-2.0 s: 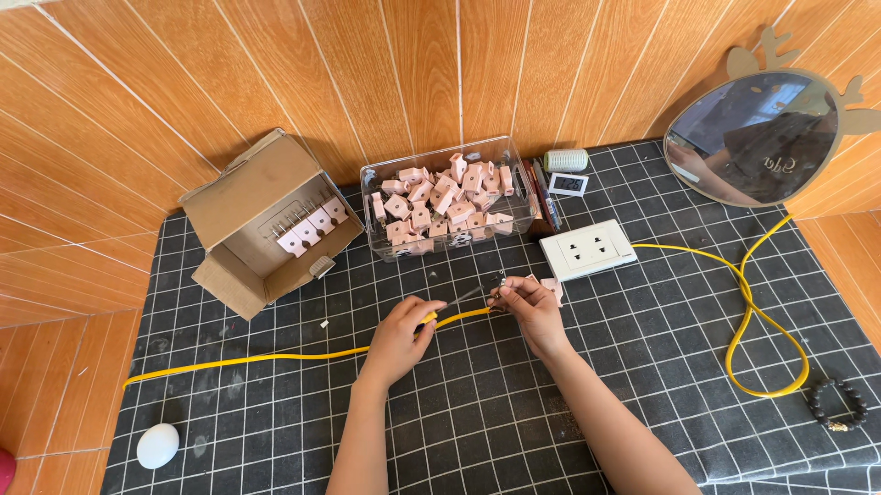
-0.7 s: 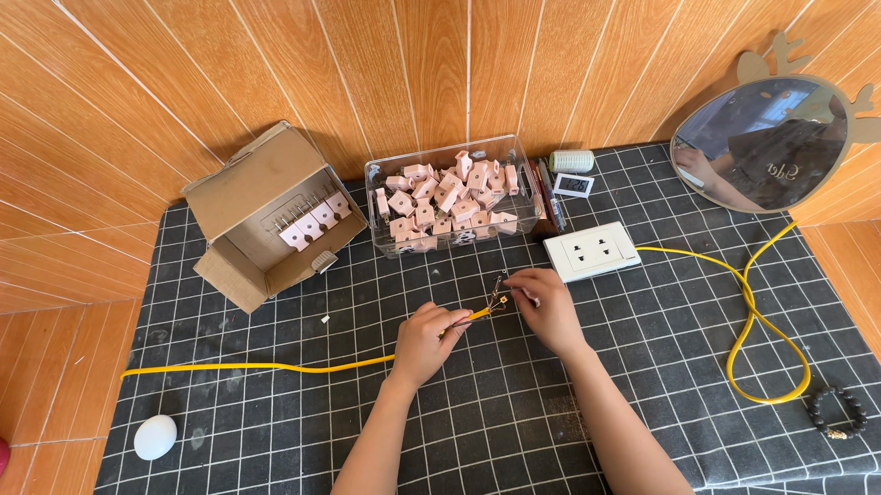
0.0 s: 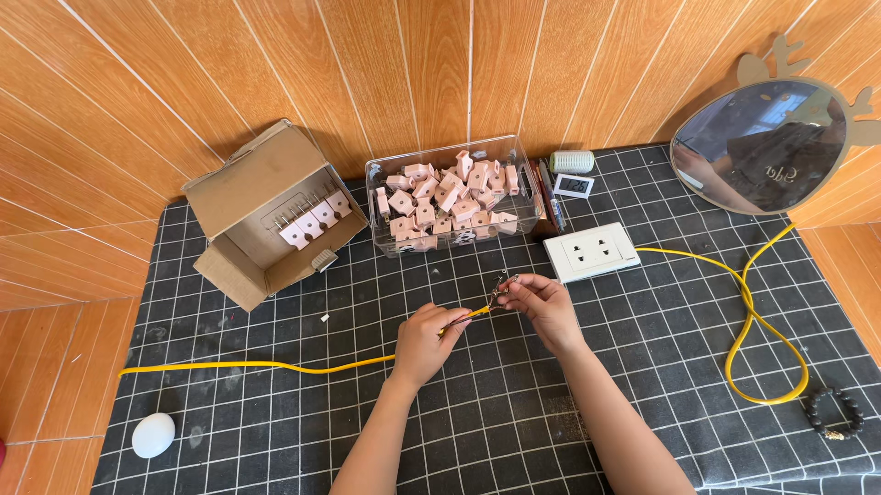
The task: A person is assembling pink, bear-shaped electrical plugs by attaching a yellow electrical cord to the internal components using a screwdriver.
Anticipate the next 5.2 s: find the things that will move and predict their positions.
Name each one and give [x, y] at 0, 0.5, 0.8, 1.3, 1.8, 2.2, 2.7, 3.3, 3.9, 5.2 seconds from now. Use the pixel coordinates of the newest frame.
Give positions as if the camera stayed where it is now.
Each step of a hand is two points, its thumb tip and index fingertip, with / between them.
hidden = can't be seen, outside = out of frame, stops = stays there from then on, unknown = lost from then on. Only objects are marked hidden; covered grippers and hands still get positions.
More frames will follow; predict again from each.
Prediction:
yellow-handled screwdriver: [446, 327] [442, 324] [439, 322] [437, 322] [435, 321] [434, 320] [433, 317] [422, 308] [393, 287] [429, 307]
yellow electrical cord with metal prongs: [317, 371] [316, 373] [315, 375] [316, 379] [316, 382] [317, 382] [317, 382] [316, 361] [316, 350] [318, 348]
left hand: [465, 319]/[470, 314] [463, 315]/[469, 312] [461, 316]/[467, 315] [460, 317]/[467, 321] [458, 315]/[466, 319] [456, 314]/[464, 317] [455, 312]/[463, 316] [431, 294]/[446, 296] [401, 313]/[401, 277] [421, 295]/[427, 300]
right hand: [511, 285]/[507, 282] [504, 291]/[499, 286] [503, 292]/[498, 287] [502, 293]/[497, 287] [501, 295]/[496, 289] [501, 296]/[496, 291] [497, 298]/[492, 290] [505, 290]/[498, 283] stops

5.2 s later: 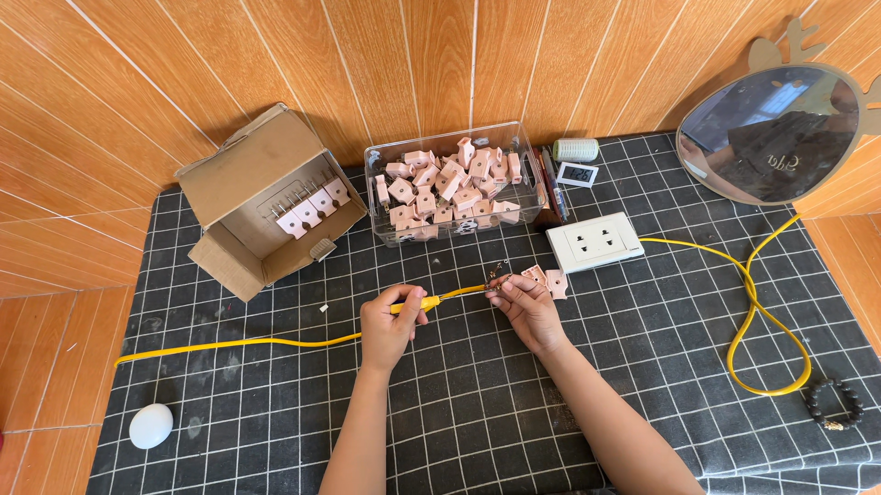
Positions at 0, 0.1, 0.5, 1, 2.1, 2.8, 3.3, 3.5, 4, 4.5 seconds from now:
yellow-handled screwdriver: [428, 302] [429, 302] [436, 301] [445, 301] [460, 309] [453, 314] [465, 315] [464, 317] [412, 304] [425, 303]
left hand: [420, 291]/[426, 295] [420, 291]/[427, 295] [435, 302]/[437, 297] [437, 304]/[445, 299] [441, 308]/[450, 296] [441, 308]/[446, 298] [446, 314]/[454, 300] [445, 313]/[453, 301] [405, 297]/[410, 283] [435, 302]/[440, 295]

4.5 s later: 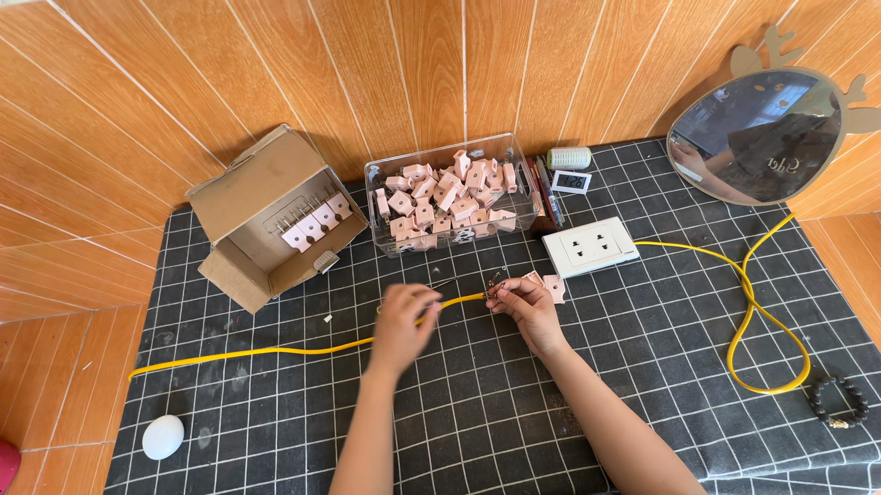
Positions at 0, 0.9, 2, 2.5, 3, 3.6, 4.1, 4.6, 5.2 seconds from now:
yellow electrical cord with metal prongs: [318, 351] [319, 366] stops
pink plug shell half: [553, 287] [553, 287] [553, 287] [553, 287] [554, 287] [524, 294] [523, 293] [505, 293] [496, 294]
pink plug shell half: [531, 278] [531, 278] [531, 278] [531, 278] [531, 278] [507, 293] [504, 281] stops
left hand: [436, 306]/[441, 299] [471, 322]/[472, 313] [468, 320]/[471, 311] [465, 315]/[468, 308] [466, 315]/[468, 310] [468, 316]/[470, 310] [469, 318]/[470, 312] [471, 319]/[473, 316] [476, 320]/[480, 317]
right hand: [500, 290]/[497, 287] [493, 300]/[492, 292] [489, 302]/[494, 296] [521, 281]/[523, 273] [552, 292]/[554, 276] [515, 314]/[524, 284] [515, 301]/[518, 284] [509, 290]/[496, 274] [504, 287]/[496, 281]

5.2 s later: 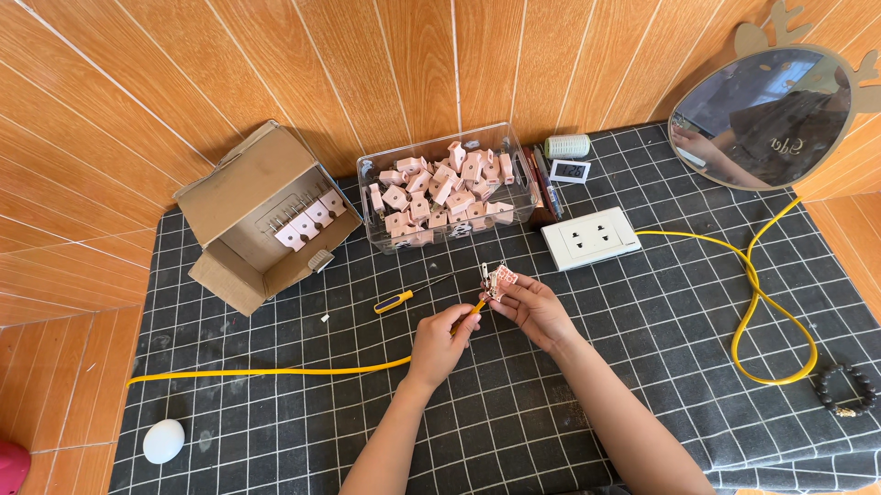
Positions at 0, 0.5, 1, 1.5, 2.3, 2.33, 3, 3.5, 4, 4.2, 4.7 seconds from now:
yellow electrical cord with metal prongs: [319, 371] [320, 372] [320, 373] [319, 374] [319, 381] [319, 381] [319, 379] [319, 384] stops
right hand: [502, 281]/[494, 275] [496, 285]/[486, 279] [496, 291]/[486, 274] [493, 293]/[485, 274] [485, 306]/[481, 278] [485, 306]/[481, 278] [490, 291]/[482, 288] [493, 284]/[483, 282] [484, 291]/[473, 290] [485, 291]/[474, 288] [479, 303]/[471, 297]

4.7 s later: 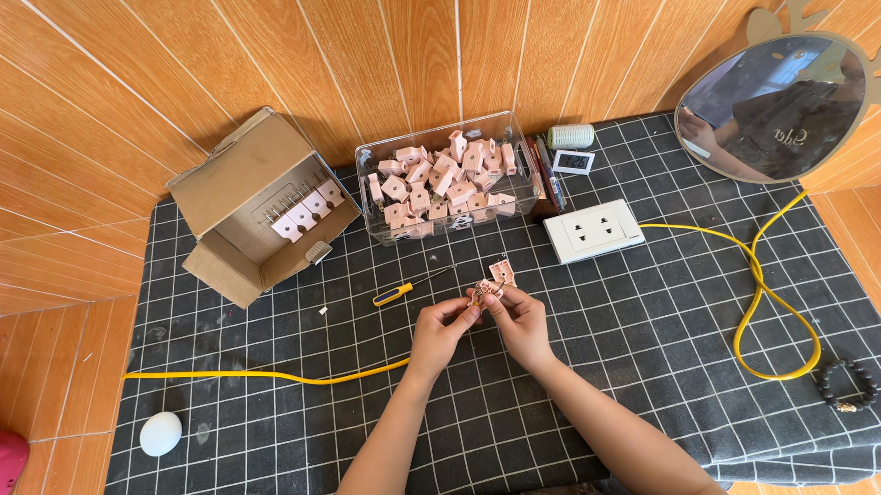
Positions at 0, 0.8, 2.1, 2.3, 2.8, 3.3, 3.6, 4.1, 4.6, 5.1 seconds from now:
left hand: [483, 307]/[484, 301] [467, 301]/[469, 294] [472, 300]/[472, 288] [473, 300]/[472, 289] [471, 300]/[472, 290] [472, 300]/[472, 290] [470, 298]/[473, 287] [473, 303]/[478, 294] [476, 304]/[483, 302] [474, 306]/[482, 305]

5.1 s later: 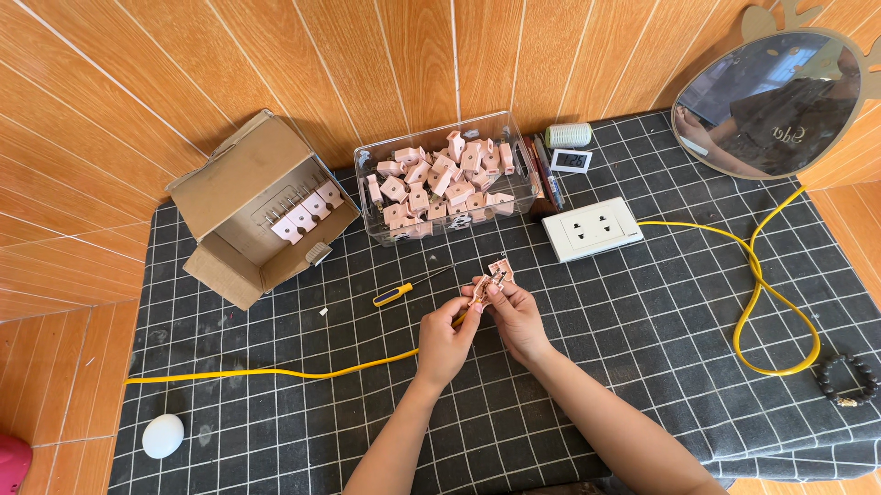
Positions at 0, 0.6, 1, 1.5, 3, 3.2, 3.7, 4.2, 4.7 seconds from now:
yellow electrical cord with metal prongs: [318, 375] [319, 375] [318, 372] [318, 379] [321, 386] [320, 394] [321, 388] [318, 375] [318, 384]
pink plug shell half: [501, 269] [501, 269] [501, 269] [501, 269] [501, 269] [501, 269] [462, 274] [460, 291] [474, 291]
left hand: [475, 307]/[482, 305] [477, 307]/[483, 308] [483, 304]/[481, 308] [482, 305]/[489, 314] [470, 291]/[473, 280] [483, 279]/[496, 267] [479, 289]/[463, 273] [469, 302]/[463, 281] [484, 312]/[488, 300]
right hand: [488, 285]/[472, 280] [489, 284]/[473, 279] [484, 285]/[470, 280] [483, 291]/[471, 285] [486, 297]/[471, 295] [482, 301]/[465, 298] [484, 296]/[468, 295] [492, 281]/[479, 279] [483, 288]/[473, 283]

